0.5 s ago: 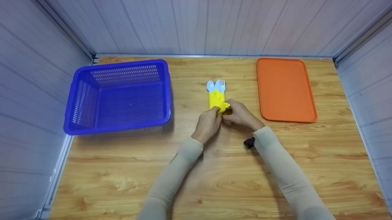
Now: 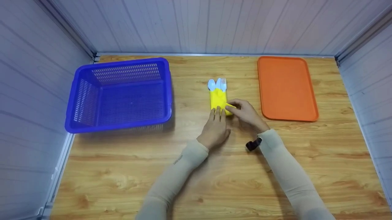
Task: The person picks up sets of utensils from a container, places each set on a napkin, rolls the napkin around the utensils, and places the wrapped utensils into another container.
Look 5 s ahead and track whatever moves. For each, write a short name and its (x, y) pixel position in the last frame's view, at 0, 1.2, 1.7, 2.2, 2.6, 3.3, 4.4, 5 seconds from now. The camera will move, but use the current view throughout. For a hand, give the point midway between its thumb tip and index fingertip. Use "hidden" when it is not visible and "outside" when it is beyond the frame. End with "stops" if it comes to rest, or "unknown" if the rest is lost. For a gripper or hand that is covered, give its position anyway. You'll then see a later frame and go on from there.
left hand: (224, 118) (217, 109) (212, 101) (216, 106) stops

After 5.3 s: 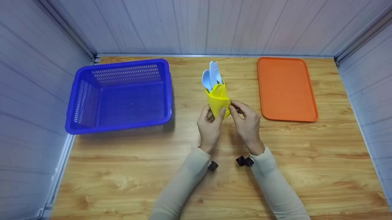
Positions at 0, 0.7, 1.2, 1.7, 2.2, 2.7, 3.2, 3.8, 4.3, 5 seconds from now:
yellow napkin bundle with light blue cutlery: (216, 93) (226, 95) (228, 96) (226, 96) (220, 93) (165, 73) (151, 84) (155, 95) (157, 97) (157, 99)
left hand: (219, 104) (223, 107) (224, 108) (224, 109) (217, 105) (166, 88) (150, 97) (151, 105) stops
right hand: (228, 103) (230, 113) (232, 114) (231, 114) (230, 112) (233, 112) (235, 113) (234, 115) (229, 116) (230, 117)

